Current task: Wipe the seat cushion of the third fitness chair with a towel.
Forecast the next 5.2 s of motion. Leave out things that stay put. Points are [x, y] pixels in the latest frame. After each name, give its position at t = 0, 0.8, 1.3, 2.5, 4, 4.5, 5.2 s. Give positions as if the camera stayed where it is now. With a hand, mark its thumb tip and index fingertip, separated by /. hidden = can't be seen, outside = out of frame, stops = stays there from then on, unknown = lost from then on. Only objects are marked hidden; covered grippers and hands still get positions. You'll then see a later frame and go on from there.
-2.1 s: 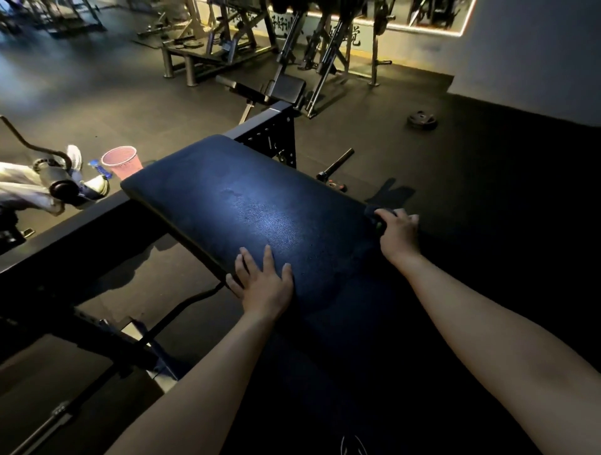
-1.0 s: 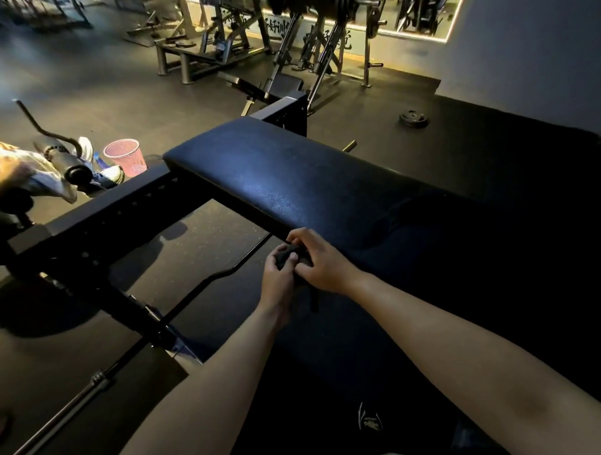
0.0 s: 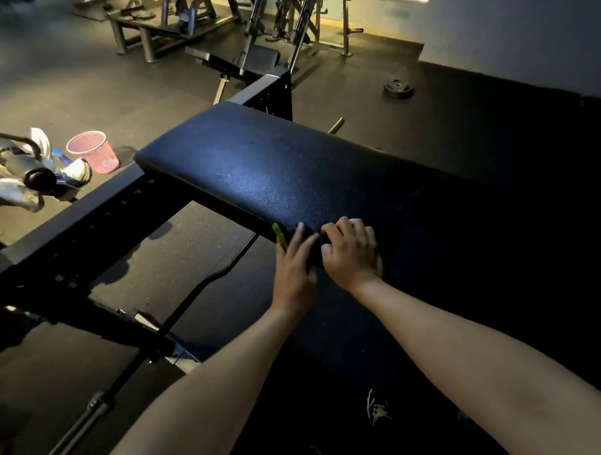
small dark towel: [293, 238] [323, 240] [307, 238] [363, 284] [383, 251] [418, 202] [424, 207]
left hand: [309, 262]/[314, 233] [325, 258]/[331, 234] [323, 242]/[312, 224] [370, 290]/[349, 270] [398, 273]/[352, 248] [406, 264]/[348, 246] [410, 265]/[352, 245]
right hand: [329, 244]/[329, 238] [348, 250]/[337, 243] [390, 257]/[376, 248] [410, 272]/[394, 267] [401, 268]/[377, 258] [434, 200]/[410, 185] [447, 206]/[425, 191]

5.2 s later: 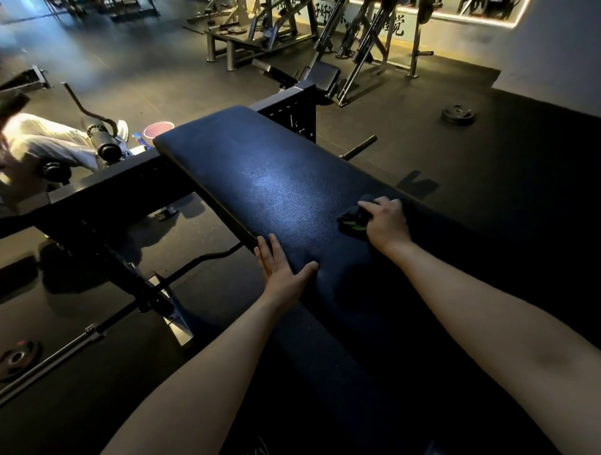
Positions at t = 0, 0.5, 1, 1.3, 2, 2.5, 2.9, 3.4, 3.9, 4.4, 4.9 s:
small dark towel: [357, 218] [322, 234] [285, 232] [280, 255] [257, 271] [282, 245] [332, 227] [324, 219] [391, 188] [374, 190] [387, 189]
left hand: [315, 264]/[271, 235] [300, 267]/[277, 236] [244, 285]/[266, 242] [243, 283]/[265, 242] [248, 271]/[263, 242] [273, 247]/[275, 224] [305, 248]/[283, 223] [329, 234]/[304, 212] [364, 224]/[341, 201] [384, 209]/[362, 186] [387, 212]/[360, 188]
right hand: [376, 220]/[363, 203] [329, 239]/[322, 226] [289, 244]/[283, 234] [290, 272]/[276, 261] [262, 288]/[255, 278] [279, 255]/[275, 242] [340, 225]/[329, 215] [333, 228]/[317, 212] [391, 188]/[389, 183] [378, 193]/[367, 183] [395, 188]/[384, 177]

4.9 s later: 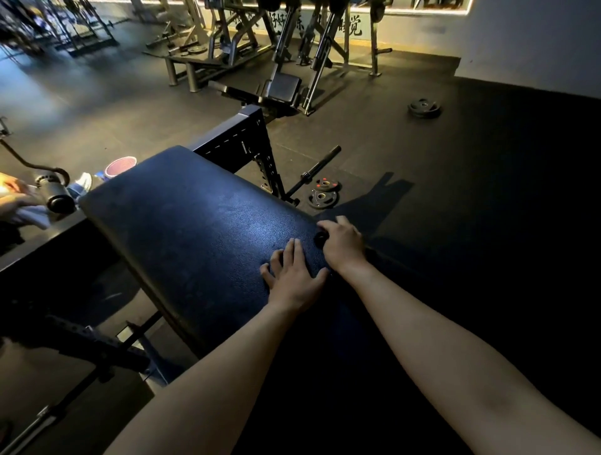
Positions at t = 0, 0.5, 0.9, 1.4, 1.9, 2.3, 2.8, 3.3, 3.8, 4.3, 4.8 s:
small dark towel: [325, 235] [352, 243] [323, 244] [325, 236] [384, 253] [308, 279] [354, 268] [376, 262] [316, 287] [265, 316] [262, 295]
left hand: [325, 265]/[295, 238] [325, 271]/[305, 242] [324, 275]/[305, 248] [325, 275]/[305, 247] [317, 285]/[304, 253] [301, 315]/[282, 278] [301, 316]/[283, 284] [301, 317]/[283, 283] [266, 332]/[240, 299] [255, 341]/[227, 304] [219, 367]/[191, 314]
right hand: [332, 233]/[321, 220] [362, 252]/[346, 241] [329, 252]/[315, 239] [331, 246]/[318, 230] [392, 268]/[377, 254] [315, 292]/[301, 274] [360, 286]/[344, 268] [385, 281]/[370, 260] [328, 293]/[314, 270] [274, 336]/[256, 320] [271, 319]/[264, 283]

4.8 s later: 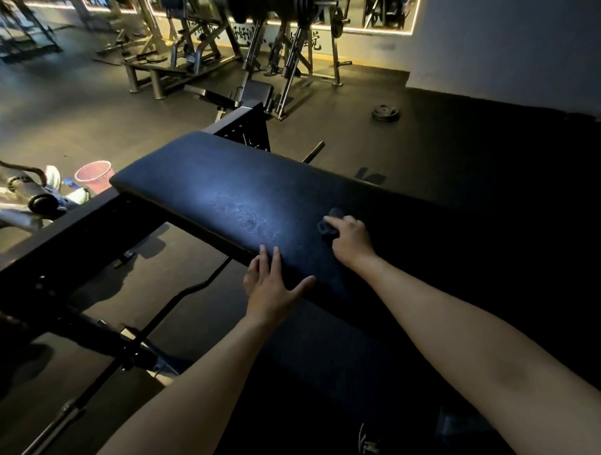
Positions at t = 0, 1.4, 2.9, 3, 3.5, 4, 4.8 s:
small dark towel: [332, 223] [329, 267] [344, 292] [321, 287] [322, 299] [310, 280] [325, 309]
left hand: [311, 276]/[273, 245] [296, 292]/[284, 260] [352, 308]/[346, 290] [328, 299]/[315, 280] [339, 312]/[327, 298] [321, 289]/[308, 271] [344, 321]/[324, 303]
right hand: [344, 239]/[330, 216] [340, 286]/[323, 285] [368, 295]/[354, 289] [370, 297]/[358, 291] [368, 297]/[357, 291] [367, 296]/[356, 291] [399, 312]/[384, 299]

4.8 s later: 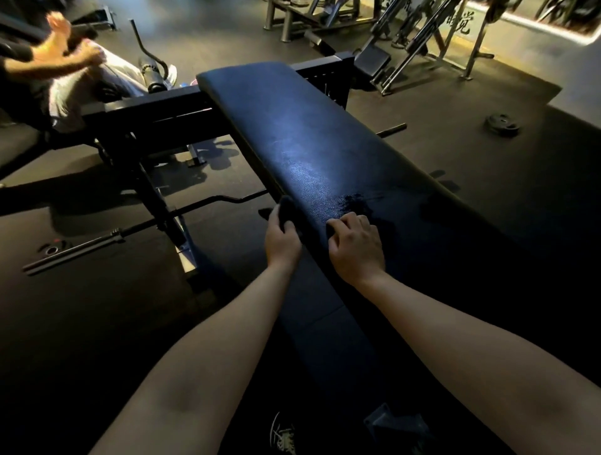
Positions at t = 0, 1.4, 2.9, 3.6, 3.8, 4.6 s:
small dark towel: [282, 212] [338, 199] [352, 189] [339, 201] [321, 219] [259, 213]
left hand: [290, 227]/[285, 209] [337, 230]/[300, 199] [346, 232]/[303, 197] [343, 234]/[302, 196] [341, 236]/[305, 197] [257, 222]/[247, 199]
right hand: [335, 239]/[332, 227] [336, 215]/[330, 200] [356, 204]/[348, 192] [352, 209]/[334, 204] [336, 222]/[317, 220] [294, 202]/[286, 190]

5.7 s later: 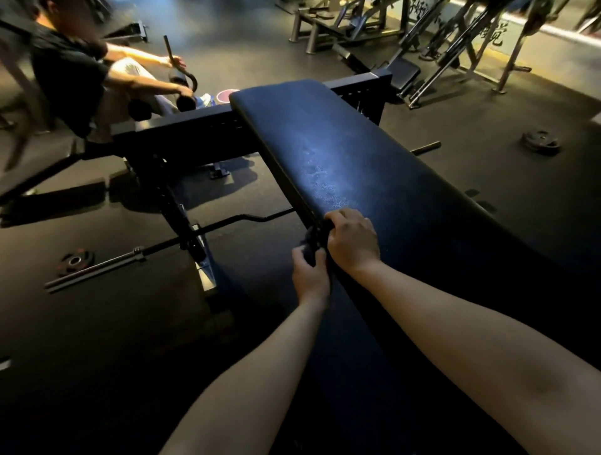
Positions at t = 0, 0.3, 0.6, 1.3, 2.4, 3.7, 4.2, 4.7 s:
small dark towel: [314, 242] [293, 189] [264, 161] [282, 193] [318, 254] [361, 304] [349, 279] [398, 351]
left hand: [320, 252]/[314, 251] [294, 193]/[288, 188] [265, 163]/[260, 156] [284, 200]/[284, 191] [331, 251]/[329, 260] [371, 301]/[363, 302] [355, 279]/[346, 281] [408, 350]/[396, 348]
right hand: [335, 230]/[327, 220] [310, 193]/[308, 188] [292, 183]/[291, 174] [292, 183]/[292, 174] [350, 262]/[345, 249] [408, 314]/[399, 304] [410, 319]/[399, 305] [422, 349]/[399, 327]

